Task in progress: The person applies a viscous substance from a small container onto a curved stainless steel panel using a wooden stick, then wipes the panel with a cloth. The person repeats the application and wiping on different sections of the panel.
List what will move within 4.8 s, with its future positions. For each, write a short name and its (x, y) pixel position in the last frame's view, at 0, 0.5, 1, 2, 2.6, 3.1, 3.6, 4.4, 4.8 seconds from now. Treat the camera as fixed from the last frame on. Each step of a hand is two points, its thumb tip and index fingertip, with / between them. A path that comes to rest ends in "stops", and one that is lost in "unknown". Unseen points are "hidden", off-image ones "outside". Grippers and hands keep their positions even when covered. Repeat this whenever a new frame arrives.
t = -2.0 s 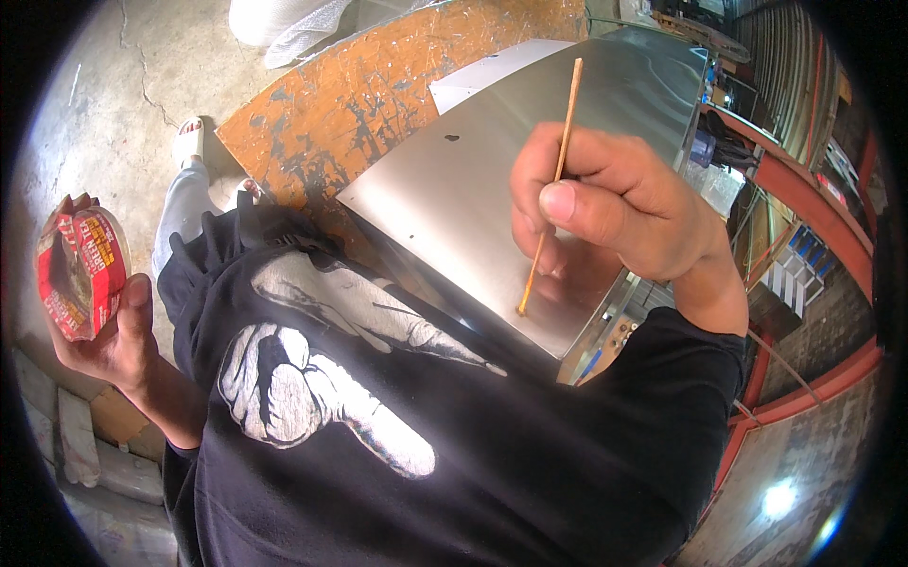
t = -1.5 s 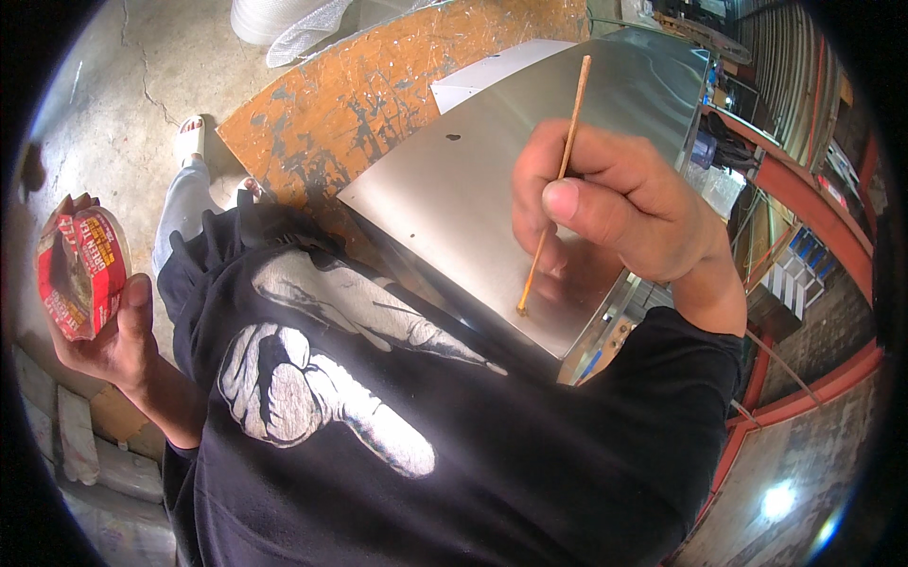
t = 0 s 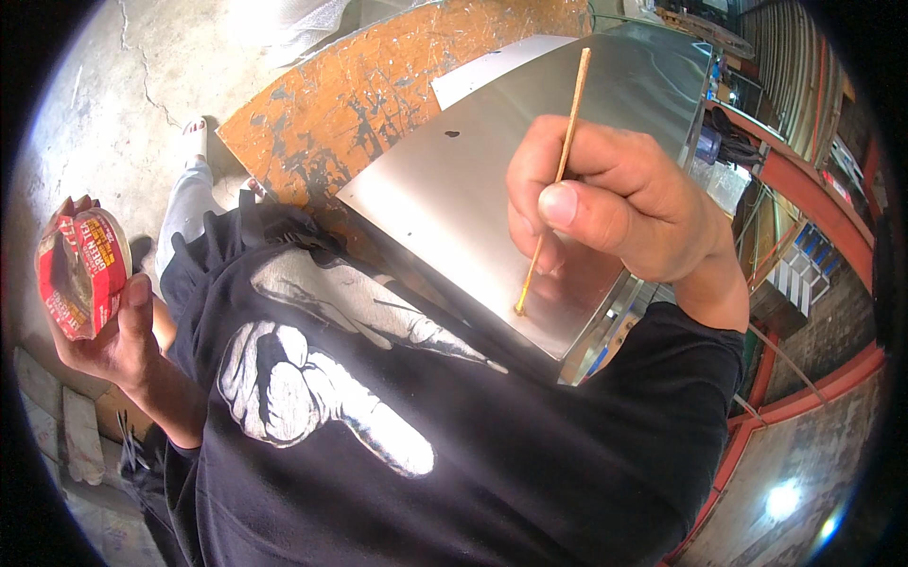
cut plastic bottle cup with red label: (84, 271) (83, 272) (85, 271) (103, 253) (290, 229) (300, 229) (277, 215) (311, 220) (320, 214)
thin wooden stick: (558, 181) (556, 180) (556, 179) (550, 158) (479, 226) (443, 216) (472, 77) (421, 201) (353, 176)
left hand: (130, 274)/(61, 224) (132, 273)/(62, 224) (132, 272)/(63, 225) (157, 256)/(83, 197) (313, 237)/(271, 155) (308, 233)/(269, 160) (301, 234)/(247, 149) (323, 245)/(284, 152) (327, 240)/(286, 150)
right hand: (544, 196)/(534, 220) (541, 191)/(525, 224) (539, 191)/(533, 219) (542, 156)/(530, 186) (405, 283)/(388, 233) (392, 238)/(358, 208) (476, 70)/(444, 89) (412, 218)/(368, 206) (401, 184)/(356, 163)

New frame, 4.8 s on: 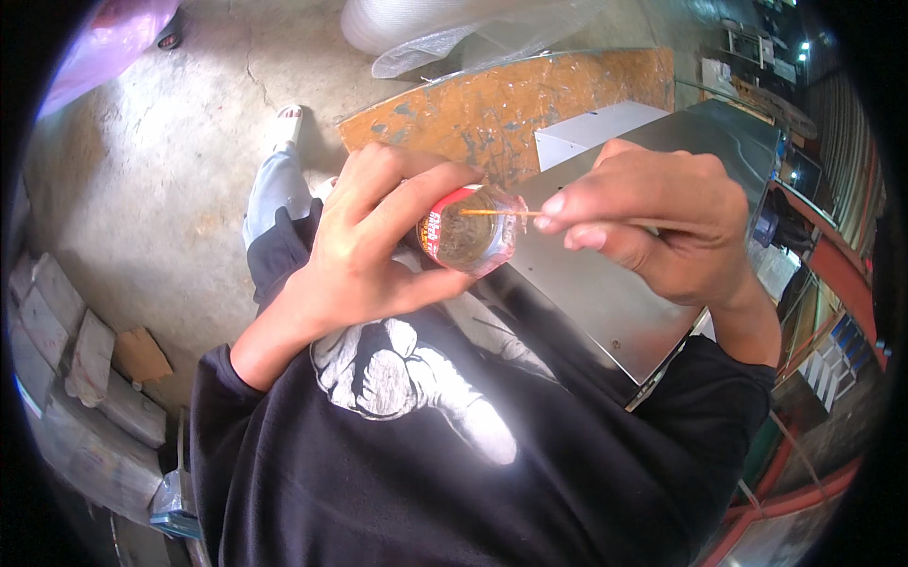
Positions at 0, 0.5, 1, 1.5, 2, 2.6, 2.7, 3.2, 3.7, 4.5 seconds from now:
cut plastic bottle cup with red label: (472, 231) (469, 231) (481, 231) (480, 237) (410, 200) (392, 193) (390, 197) (389, 203) (389, 206) (392, 214)
thin wooden stick: (546, 214) (595, 254) (580, 267) (583, 225) (568, 196) (587, 203) (591, 202) (595, 204) (593, 207) (588, 212)
left hand: (464, 254)/(463, 171) (460, 243)/(470, 171) (460, 243)/(474, 178) (456, 246)/(476, 184) (405, 224)/(399, 151) (403, 215)/(385, 141) (403, 217)/(381, 144) (400, 225)/(376, 149) (399, 227)/(377, 153) (400, 238)/(382, 160)
right hand: (577, 230)/(554, 206) (568, 269)/(564, 244) (566, 265)/(549, 256) (558, 229)/(543, 219) (565, 196)/(553, 213) (585, 190)/(583, 208) (589, 190)/(587, 207) (594, 193)/(588, 208) (591, 199)/(586, 215) (581, 222)/(577, 232)

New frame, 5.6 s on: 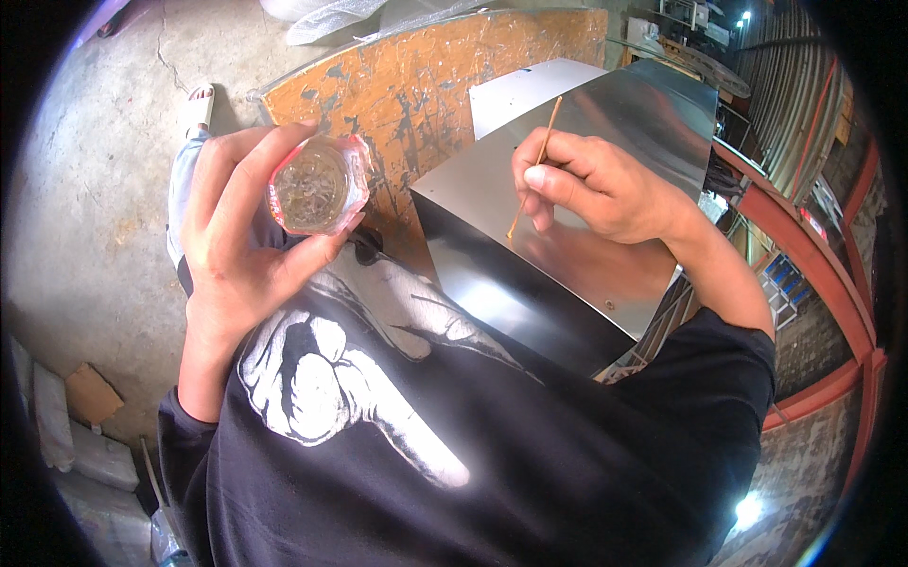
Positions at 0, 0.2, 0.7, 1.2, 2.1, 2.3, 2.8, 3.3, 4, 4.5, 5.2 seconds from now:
cut plastic bottle cup with red label: (318, 186) (319, 186) (329, 180) (361, 149) (372, 164) (360, 155) (288, 136) (288, 138) stops
thin wooden stick: (536, 167) (535, 167) (502, 136) (492, 128) (477, 147) (465, 111) (437, 136) (451, 141) (458, 140) (460, 141) (465, 117)
left hand: (333, 209)/(310, 125) (333, 210)/(310, 123) (339, 210)/(309, 147) (355, 188)/(342, 111) (374, 187)/(374, 102) (356, 183)/(352, 98) (303, 164)/(270, 88) stops
right hand: (532, 175)/(524, 190) (531, 176)/(523, 191) (502, 141)/(490, 150) (514, 120)/(494, 125) (471, 163)/(437, 139) (493, 115)/(463, 104) (439, 126)/(430, 143) (451, 133)/(445, 149) (459, 134)/(454, 150) (461, 133)/(456, 151) (473, 103)/(462, 117)

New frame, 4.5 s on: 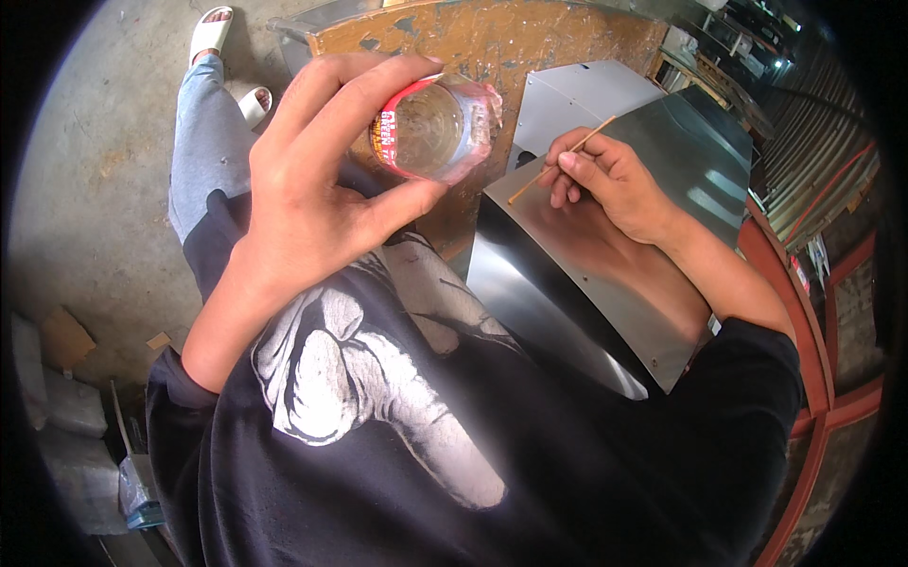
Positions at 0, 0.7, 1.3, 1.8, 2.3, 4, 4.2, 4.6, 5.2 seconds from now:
cut plastic bottle cup with red label: (433, 129) (432, 133) (472, 167) (483, 210) (235, 245) (202, 492) (199, 493) (193, 494) (98, 493)
thin wooden stick: (559, 159) (574, 141) (748, 305) (576, 338) hidden hidden hidden hidden (86, 494)
gray cloth rag: hidden hidden hidden hidden hidden (170, 498) (171, 488) (174, 456) (192, 372)
left hand: (425, 167)/(423, 65) (425, 165)/(423, 68) (452, 205)/(498, 129) (451, 224)/(528, 177) (251, 265)/(189, 189) (193, 491)/(209, 492) (190, 492)/(206, 495) (187, 495)/(199, 494) (108, 490)/(99, 495)
right hand: (564, 153)/(550, 165) (588, 132)/(569, 138) (771, 343)/(768, 318) (560, 327)/(582, 324) (220, 311)/(198, 277) (164, 495)/(163, 495) (166, 491)/(165, 490) (192, 497)/(188, 495) (213, 384)/(209, 367)

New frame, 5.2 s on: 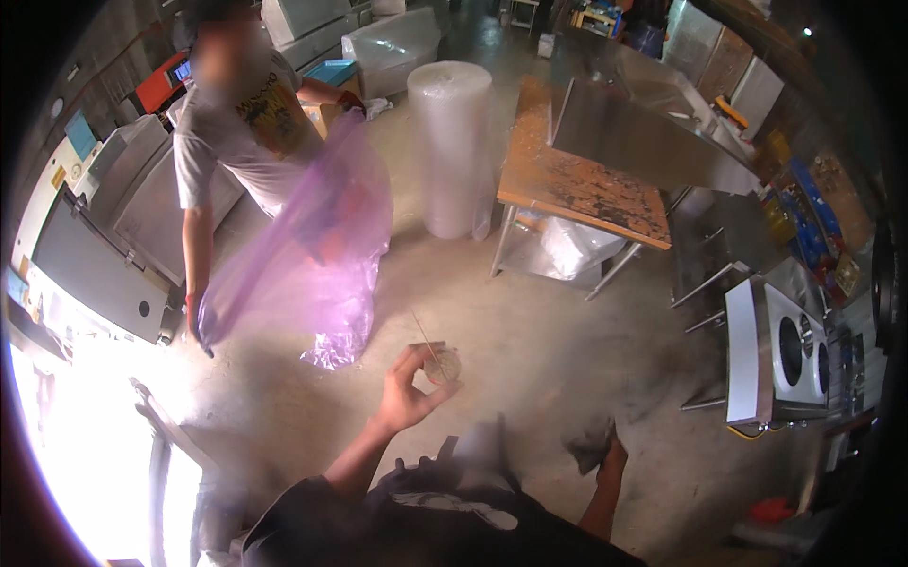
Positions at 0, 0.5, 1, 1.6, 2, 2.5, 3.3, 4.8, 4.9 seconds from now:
cut plastic bottle cup with red label: (443, 366) (427, 54) (399, 3) (398, 10) outside (449, 4) (530, 46) (557, 43) (557, 43)
thin wooden stick: (427, 340) (409, 152) (379, 85) (363, 49) (380, 36) (448, 40) (543, 71) hidden hidden
gray cloth rag: (592, 447) (526, 186) (495, 53) (490, 65) (503, 72) (495, 61) (445, 63) (543, 30) (544, 29)
left hand: (459, 385)/(444, 350) (437, 170)/(421, 152) (413, 81)/(402, 69) (381, 59)/(373, 54) (387, 47)/(387, 40) (447, 46)/(452, 40) (531, 74)/(540, 74) (569, 80)/(585, 77) (578, 63)/(592, 61)
right hand: (616, 436)/(607, 435) (528, 185)/(530, 195) (490, 56)/(497, 61) (493, 60)/(500, 65) (509, 66)/(512, 71) (501, 56)/(500, 60) (444, 57)/(443, 64) (541, 30)/(539, 29) (543, 30)/(541, 29)

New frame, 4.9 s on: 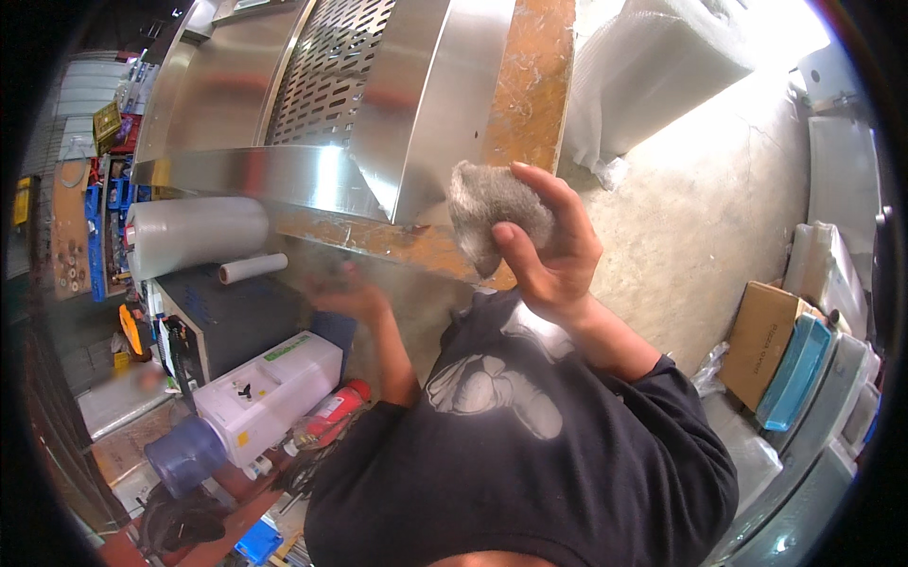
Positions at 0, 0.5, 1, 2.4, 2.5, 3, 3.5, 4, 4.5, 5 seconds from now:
gray cloth rag: (492, 214) (557, 289) (513, 245) (426, 218) (424, 221) (394, 269) (482, 234) (471, 230) (429, 227) (454, 256)
left hand: (349, 260)/(302, 277) (496, 353)/(461, 286) (445, 310)/(446, 280) (315, 161)/(312, 92) (316, 166)/(326, 91) (309, 153)/(321, 94) (273, 160)/(287, 105) (262, 155)/(285, 92) (280, 162)/(298, 95) (272, 167)/(275, 93)
right hand: (495, 225)/(521, 166) (608, 236)/(591, 201) (514, 223)/(537, 182) (387, 239)/(416, 189) (391, 235)/(416, 190) (394, 275)/(397, 249) (456, 235)/(482, 210) (443, 240)/(478, 201) (421, 232)/(441, 204) (434, 260)/(455, 235)

